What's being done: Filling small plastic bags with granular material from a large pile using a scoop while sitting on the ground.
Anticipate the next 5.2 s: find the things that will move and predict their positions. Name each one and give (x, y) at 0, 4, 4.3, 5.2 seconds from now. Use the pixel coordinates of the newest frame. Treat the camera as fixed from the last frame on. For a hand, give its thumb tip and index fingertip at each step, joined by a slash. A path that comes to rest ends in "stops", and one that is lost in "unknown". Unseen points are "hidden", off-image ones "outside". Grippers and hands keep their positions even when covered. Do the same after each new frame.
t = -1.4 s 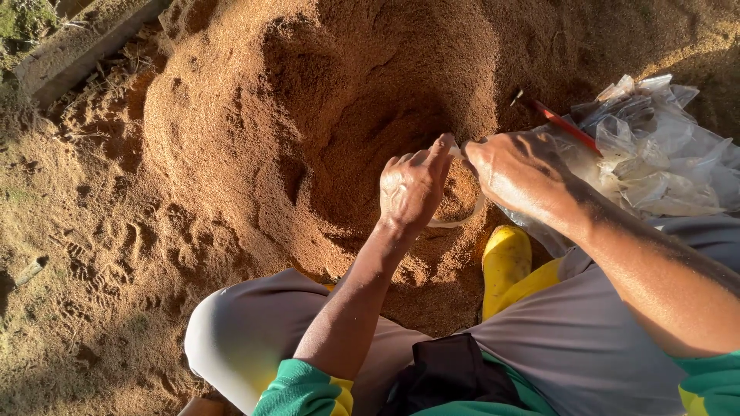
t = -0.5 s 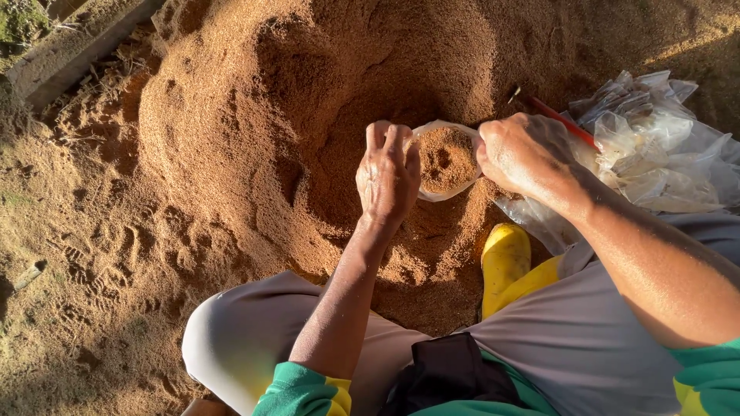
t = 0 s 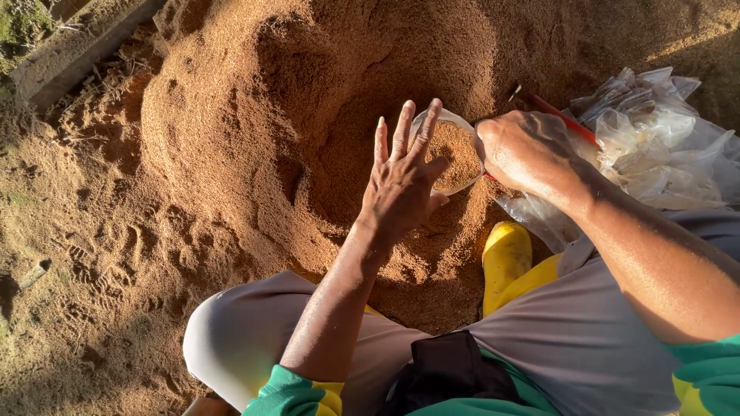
filled clear plastic bag: (450, 155) outside outside hidden
left hand: (439, 198)/(444, 163) outside outside unknown

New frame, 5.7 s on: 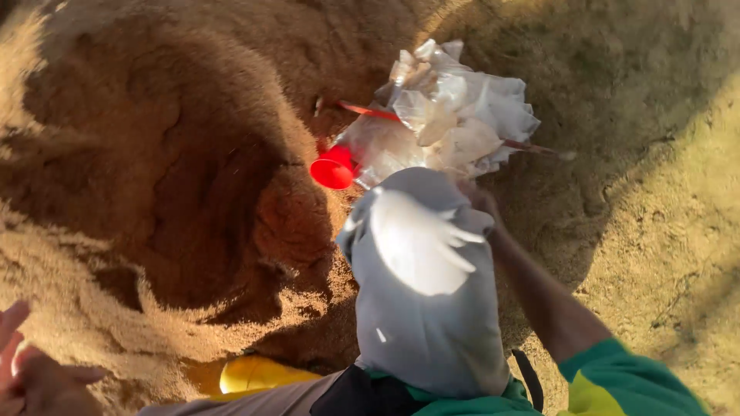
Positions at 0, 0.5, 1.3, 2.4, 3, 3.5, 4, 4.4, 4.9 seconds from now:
crumpled whitish plastic bags: (499, 104) (499, 104) (495, 115) (477, 109) (463, 80) (473, 22) outside (510, 53) (468, 65)
left hand: (19, 362)/(7, 334) (77, 346)/(48, 300) (123, 331)/(105, 300) (154, 315)/(133, 300) (164, 314)/(149, 296) (174, 305)/(165, 289) (205, 301)/(197, 280) (189, 322)/(180, 302) (193, 315)/(186, 300)
right hand: (460, 199)/(454, 190) (487, 167)/(499, 120) (502, 84)/(495, 72) (487, 91)/(483, 84) (462, 48)/(445, 32) outside outside (567, 68)/(560, 70) (539, 123)/(531, 113)

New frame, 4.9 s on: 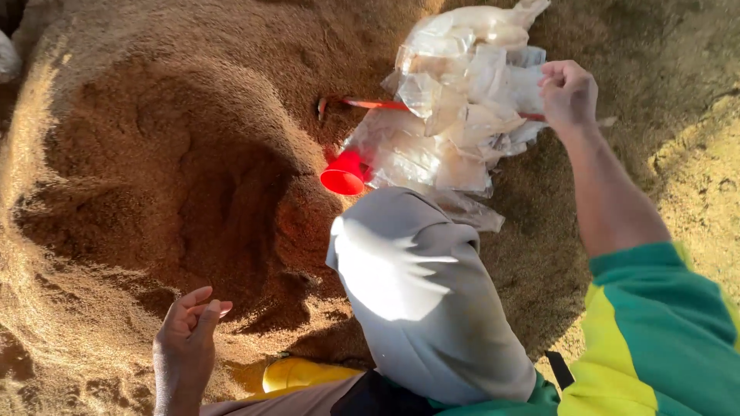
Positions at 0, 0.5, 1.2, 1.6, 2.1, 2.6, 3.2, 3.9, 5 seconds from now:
clear plastic bag: (462, 209) (423, 187) (151, 126) (129, 315) (177, 278) (175, 285) (207, 290) (201, 282) (168, 309)
left hand: (212, 306)/(206, 293) (219, 295)/(214, 282) (167, 344)/(172, 313) (100, 341)/(167, 321) (222, 303)/(231, 337) (72, 365)/(87, 316) (191, 334)/(182, 310) (158, 304)/(169, 318) (151, 293)/(109, 272)
right hand: (554, 86)/(544, 76) (475, 218)/(477, 221) (296, 91)/(300, 93) (252, 243)/(238, 240) (171, 249)/(174, 244) (175, 240)/(171, 257) (185, 246)/(196, 248) (221, 252)/(228, 248) (265, 344)/(243, 323)

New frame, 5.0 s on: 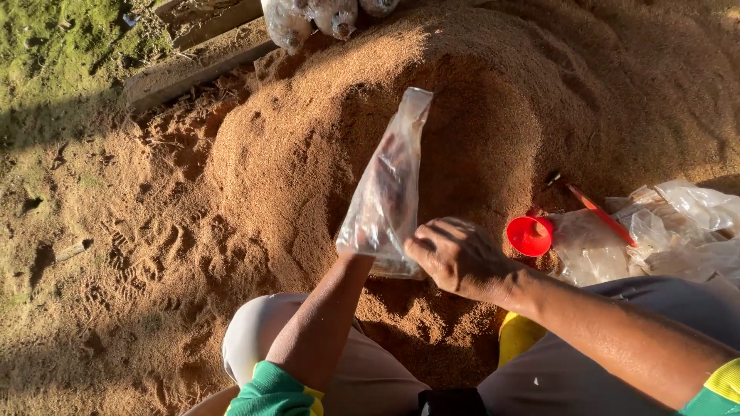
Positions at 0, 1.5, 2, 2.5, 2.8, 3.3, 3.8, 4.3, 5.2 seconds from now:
clear plastic bag: (390, 191) (391, 211) (384, 227) (379, 218) (384, 204) (468, 143) (461, 157) (448, 161) (477, 107)
left hand: (403, 172)/(389, 140) (387, 157)/(416, 153) (420, 159)/(444, 147) (401, 145)/(450, 139) (385, 147)/(430, 136) (419, 180)/(417, 147) (423, 196)/(423, 178) (389, 156)/(400, 175) (369, 161)/(377, 168)
right hand: (416, 268)/(417, 242) (487, 145)/(479, 151) (492, 128)/(471, 133) (481, 148)/(468, 156) (483, 145)/(477, 157) (564, 137)/(559, 141) (557, 121)/(550, 127) (538, 120)/(533, 121) (569, 64)/(570, 75)

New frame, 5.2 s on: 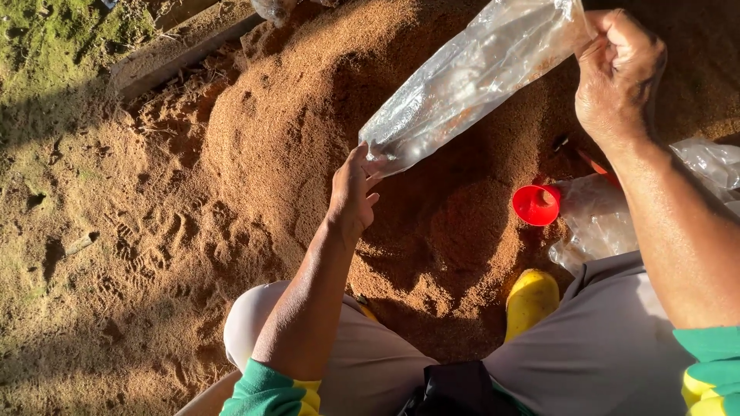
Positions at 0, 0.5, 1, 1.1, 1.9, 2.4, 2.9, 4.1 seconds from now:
red funnel scoop: (536, 205) (536, 205) (536, 205) (536, 205) (536, 205) (507, 199) (441, 217) (456, 191)
clear plastic bag: (472, 79) (473, 75) (427, 102) (444, 118) (380, 157) (226, 150) (335, 179) (360, 183)
left hand: (360, 145)/(371, 151) (368, 139)/(372, 141) (415, 156)/(420, 143) (426, 169)/(430, 158) (339, 129)/(339, 144) (163, 139)/(166, 146) (294, 148)/(295, 162) (334, 148)/(332, 167)
right hand: (571, 22)/(572, 35) (583, 28)/(579, 27) (499, 88)/(501, 63) (472, 121)/(480, 78) (491, 128)/(482, 121) (507, 198)/(515, 179) (437, 226)/(450, 210) (450, 209)/(467, 169)

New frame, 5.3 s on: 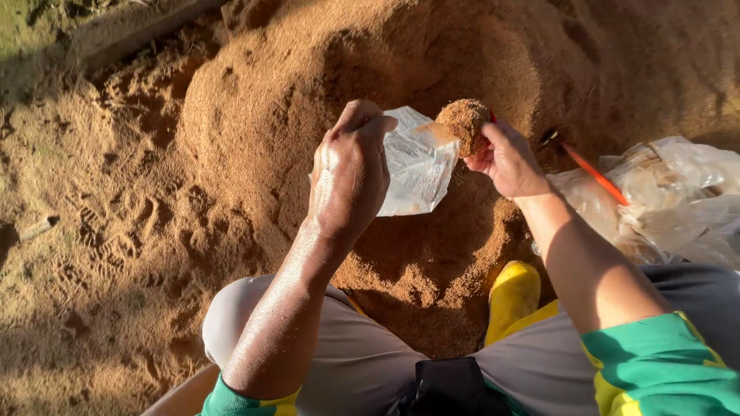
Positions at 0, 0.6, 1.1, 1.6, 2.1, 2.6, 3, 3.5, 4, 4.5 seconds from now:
red funnel scoop: (475, 126) (556, 84) (470, 122) (449, 139) (489, 112) (469, 135) (436, 155) (391, 199) (416, 193) (529, 101)
clear plastic bag: (414, 162) (457, 174) (432, 205) (433, 200) (392, 140) (362, 123) (321, 115) (324, 125) (355, 128) (430, 168)
left hand: (377, 137)/(391, 131) (417, 163)/(418, 129) (421, 180)/(426, 143) (416, 178)/(418, 139) (368, 162)/(368, 115) (308, 153)/(326, 104) (278, 152)/(283, 97) (286, 157)/(291, 106) (315, 162)/(325, 109) (405, 194)/(411, 154)
right hand: (481, 128)/(477, 129) (568, 70)/(558, 65) (480, 132)/(500, 80) (450, 176)/(468, 99) (490, 121)/(524, 78) (455, 141)/(483, 123) (431, 168)/(445, 143) (390, 207)/(397, 192) (423, 186)/(422, 185) (543, 105)/(540, 100)

